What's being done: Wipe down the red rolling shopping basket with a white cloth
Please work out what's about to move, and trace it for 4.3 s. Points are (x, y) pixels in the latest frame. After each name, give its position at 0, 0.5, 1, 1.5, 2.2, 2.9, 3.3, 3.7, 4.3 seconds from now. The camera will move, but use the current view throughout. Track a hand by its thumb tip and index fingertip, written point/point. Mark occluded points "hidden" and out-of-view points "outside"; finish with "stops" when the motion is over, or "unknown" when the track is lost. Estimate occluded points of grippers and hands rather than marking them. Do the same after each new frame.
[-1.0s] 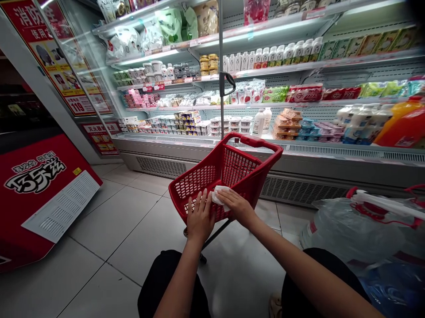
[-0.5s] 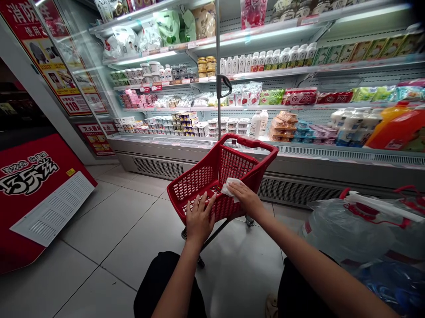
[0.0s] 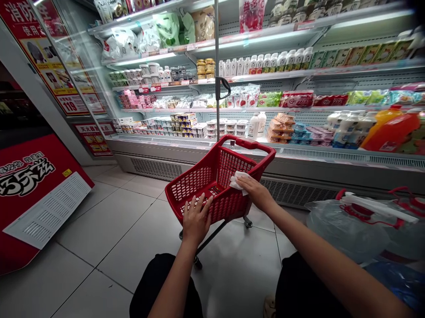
white cloth: (238, 182) (236, 182) (224, 193) (239, 180) (247, 177) (228, 182) (224, 185) (208, 198) (227, 183)
left hand: (208, 213)/(212, 197) (206, 213)/(211, 197) (215, 211)/(215, 194) (210, 209)/(210, 196) (211, 212)/(214, 194) (205, 212)/(205, 194) (196, 213)/(196, 197) (198, 213)/(199, 195) (206, 216)/(203, 197)
right hand: (248, 187)/(236, 180) (246, 188)/(235, 181) (231, 201)/(220, 191) (245, 186)/(235, 179) (256, 191)/(242, 177) (233, 192)/(222, 182) (232, 193)/(219, 183) (217, 208)/(203, 197) (232, 193)/(221, 182)

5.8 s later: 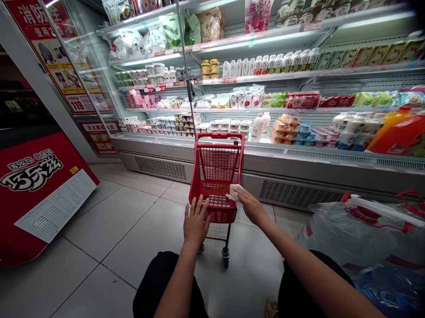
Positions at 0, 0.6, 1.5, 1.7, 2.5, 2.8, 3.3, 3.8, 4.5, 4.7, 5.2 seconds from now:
red rolling shopping basket: (216, 181) (216, 181) (218, 177) (220, 178) (215, 178) (216, 180) (221, 183) (221, 184) (221, 187) (223, 187) (225, 188)
white cloth: (234, 193) (219, 208) (226, 209) (238, 207) (243, 210) (257, 206) (254, 202) (268, 201) (272, 201) (252, 198) (272, 199)
left hand: (209, 215)/(210, 198) (214, 221)/(211, 198) (217, 221)/(220, 200) (216, 220)/(224, 203) (232, 224)/(236, 203) (221, 205)/(229, 188) (236, 212)/(241, 190) (227, 210)/(236, 189) (224, 207)/(234, 188) (229, 209)/(236, 187) (226, 209)/(229, 187)
right hand: (246, 204)/(231, 192) (223, 218)/(215, 204) (234, 221)/(222, 207) (248, 219)/(237, 204) (248, 223)/(239, 206) (263, 218)/(255, 202) (253, 210)/(244, 193) (269, 213)/(264, 195) (271, 207)/(265, 192) (250, 205)/(243, 188) (271, 207)/(265, 190)

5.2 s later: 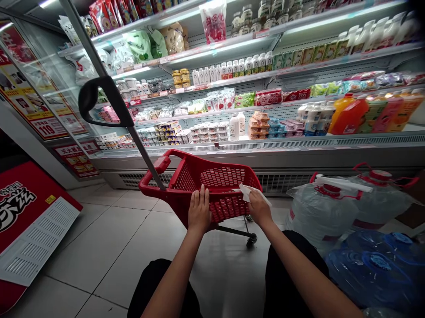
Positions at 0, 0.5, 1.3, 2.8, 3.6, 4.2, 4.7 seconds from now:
white cloth: (248, 193) (235, 195) (217, 196) (238, 198) (240, 199) (216, 202) (246, 199)
left hand: (208, 210)/(208, 190) (196, 208)/(201, 188) (192, 208)/(194, 188) (195, 210)/(201, 190) (187, 209)/(194, 192) (183, 210)/(189, 192) (182, 207)/(188, 186)
right hand: (249, 201)/(241, 186) (237, 203)/(228, 190) (218, 204)/(208, 192) (241, 204)/(230, 191) (248, 204)/(237, 196) (219, 205)/(209, 195) (254, 206)/(241, 194)

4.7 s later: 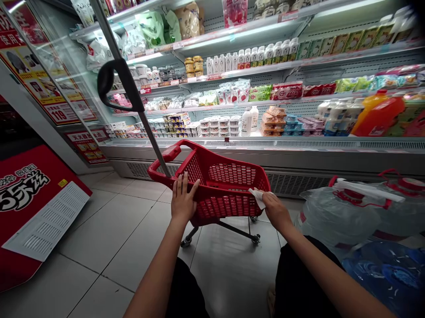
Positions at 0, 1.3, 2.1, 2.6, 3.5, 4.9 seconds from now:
red rolling shopping basket: (211, 183) (205, 186) (207, 184) (206, 182) (204, 182) (198, 186)
white cloth: (259, 198) (245, 212) (246, 203) (230, 218) (240, 204) (204, 221)
left hand: (192, 201)/(199, 180) (219, 213)/(210, 198) (203, 212)/(199, 194) (213, 212)/(210, 200) (217, 218)/(224, 208) (189, 211)/(179, 197)
right hand: (268, 205)/(254, 192) (253, 214)/(241, 212) (256, 212)/(243, 204) (239, 224)/(226, 217) (249, 210)/(237, 203) (204, 223)/(195, 226)

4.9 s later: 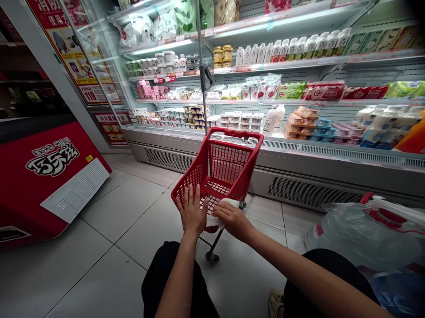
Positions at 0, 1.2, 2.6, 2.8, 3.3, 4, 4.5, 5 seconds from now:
red rolling shopping basket: (218, 177) (222, 174) (228, 178) (228, 177) (228, 177) (225, 178) stops
white cloth: (220, 212) (236, 182) (257, 175) (256, 177) (249, 182) (253, 182) (260, 175) (261, 170)
left hand: (206, 200)/(198, 185) (212, 204)/(208, 188) (222, 206)/(222, 191) (221, 206)/(221, 191) (226, 205)/(225, 190) (234, 205)/(231, 189) stops
right hand: (220, 214)/(212, 215) (244, 187)/(232, 180) (268, 183)/(255, 174) (268, 183)/(256, 174) (256, 188)/(245, 179) (258, 189)/(247, 179) (269, 183)/(255, 174) (274, 176)/(260, 168)

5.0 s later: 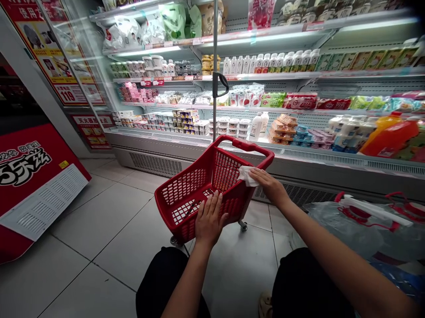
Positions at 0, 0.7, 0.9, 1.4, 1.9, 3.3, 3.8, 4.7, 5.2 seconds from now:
red rolling shopping basket: (211, 185) (210, 183) (213, 182) (214, 180) (208, 180) (211, 177) (213, 181) (218, 178) (217, 178)
white cloth: (248, 175) (240, 177) (226, 192) (237, 180) (216, 202) (224, 202) (233, 213) (235, 211) (243, 207)
left hand: (225, 213)/(222, 195) (216, 213)/(209, 194) (215, 212)/(208, 194) (218, 212)/(210, 194) (220, 214)/(208, 194) (215, 216)/(216, 198) (211, 213)/(212, 200) (214, 220)/(219, 201) (231, 229)/(232, 206)
right hand: (259, 181)/(247, 173) (247, 184)/(237, 175) (231, 198)/(221, 188) (248, 185)/(238, 176) (217, 209)/(206, 200) (232, 207)/(220, 200) (240, 220)/(229, 209) (245, 221)/(233, 208) (254, 219)/(241, 201)

